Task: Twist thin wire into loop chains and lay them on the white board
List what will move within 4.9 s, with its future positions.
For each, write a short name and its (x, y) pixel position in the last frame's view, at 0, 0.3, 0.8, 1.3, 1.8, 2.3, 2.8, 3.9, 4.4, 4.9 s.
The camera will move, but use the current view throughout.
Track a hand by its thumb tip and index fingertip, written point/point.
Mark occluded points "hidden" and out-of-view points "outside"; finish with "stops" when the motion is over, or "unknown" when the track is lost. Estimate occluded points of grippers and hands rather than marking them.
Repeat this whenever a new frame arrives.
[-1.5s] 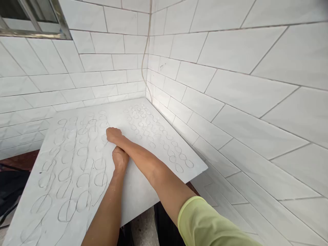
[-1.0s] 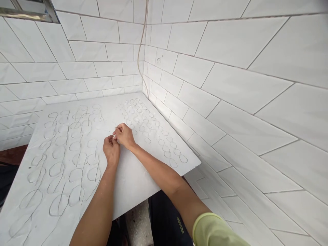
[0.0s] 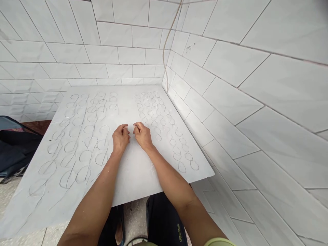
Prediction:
right hand: (136, 127)/(133, 127) (136, 127)/(133, 127) (135, 128)/(133, 126) (133, 130)/(132, 130) (132, 132)/(131, 131) (130, 126)/(129, 129) (133, 125)/(129, 129) (125, 134)/(125, 137) (125, 134)/(126, 135) (132, 126)/(129, 128)

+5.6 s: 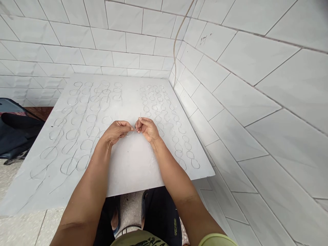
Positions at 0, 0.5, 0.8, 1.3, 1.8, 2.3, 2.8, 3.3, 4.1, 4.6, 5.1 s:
left hand: (133, 129)/(131, 130) (132, 125)/(128, 128) (132, 128)/(129, 130) (132, 131)/(131, 132) (133, 132)/(130, 133) (133, 133)/(130, 133) (132, 124)/(128, 127) (123, 117)/(123, 116) (131, 123)/(129, 128) (131, 123)/(130, 129) (131, 122)/(133, 124)
right hand: (139, 117)/(140, 126) (138, 116)/(135, 122) (137, 118)/(133, 121) (137, 123)/(133, 119) (137, 123)/(132, 119) (137, 124)/(131, 123) (133, 122)/(133, 124) (136, 122)/(136, 125) (133, 125)/(134, 129) (133, 125)/(134, 128) (133, 122)/(134, 126)

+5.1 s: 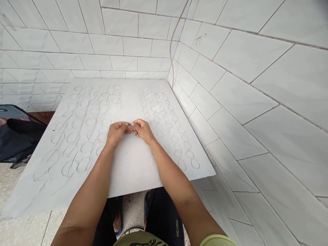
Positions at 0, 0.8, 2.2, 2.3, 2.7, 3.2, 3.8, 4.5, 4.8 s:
thin wire loop: (131, 127) (128, 128) (132, 125) (131, 124) (127, 127) (127, 127) (125, 125) (123, 127) (122, 127)
left hand: (129, 124)/(131, 125) (124, 125)/(126, 126) (130, 128)/(133, 123) (129, 128)/(131, 124) (126, 128)/(127, 132) (126, 129)/(127, 133) (122, 121)/(125, 126) (120, 120)/(122, 124) (117, 120)/(118, 124)
right hand: (131, 124)/(133, 127) (130, 127)/(129, 129) (132, 123)/(135, 125) (132, 124)/(134, 126) (130, 128)/(130, 127) (127, 129)/(127, 126) (130, 123)/(128, 124) (124, 127)/(125, 130) (123, 130)/(125, 133)

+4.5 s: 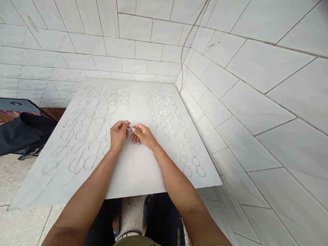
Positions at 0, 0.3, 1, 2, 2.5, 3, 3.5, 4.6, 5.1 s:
thin wire loop: (131, 128) (131, 128) (136, 126) (136, 125) (137, 126) (138, 129) (139, 127) (143, 125) (161, 117)
left hand: (128, 121)/(130, 124) (126, 121)/(126, 125) (136, 126)/(135, 125) (135, 126)/(133, 128) (137, 131)/(136, 136) (136, 134)/(137, 136) (139, 130)/(137, 131) (134, 125)/(135, 128) (134, 127)/(136, 131)
right hand: (132, 129)/(133, 131) (131, 131)/(132, 134) (137, 124)/(136, 126) (138, 124)/(138, 128) (136, 127)/(139, 132) (138, 126)/(142, 133) (143, 122)/(141, 123) (147, 121)/(145, 121) (162, 110)/(160, 112)

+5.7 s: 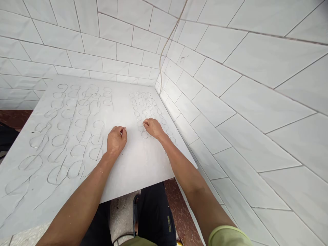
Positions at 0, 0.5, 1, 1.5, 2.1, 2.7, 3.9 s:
left hand: (126, 129)/(126, 134) (127, 129)/(127, 133) (129, 130)/(128, 133) (131, 131)/(129, 134) (132, 130)/(131, 133) (140, 149)/(139, 150) (120, 145)/(120, 144)
right hand: (146, 125)/(144, 128) (139, 144)/(137, 142) (154, 162)/(152, 153) (157, 157)/(155, 148) (153, 174)/(150, 165) (152, 175)/(148, 167) (141, 161)/(138, 157)

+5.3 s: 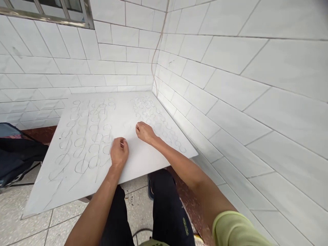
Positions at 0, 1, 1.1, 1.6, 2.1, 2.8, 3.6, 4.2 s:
thin wire piece: (136, 128) (143, 137) (136, 140) (133, 138) (133, 138) (133, 137) (133, 136) (134, 142)
left hand: (125, 141)/(125, 141) (129, 139)/(131, 140) (130, 138)/(131, 141) (131, 136)/(132, 142) (133, 138)/(134, 138) (134, 137)/(132, 137) (132, 137)/(130, 140) (131, 142)/(128, 144)
right hand: (139, 129)/(137, 131) (145, 136)/(145, 139) (140, 138)/(140, 142) (135, 136)/(134, 140) (134, 136)/(135, 141) (135, 137)/(135, 142) (136, 133)/(133, 137) (139, 134)/(138, 141)

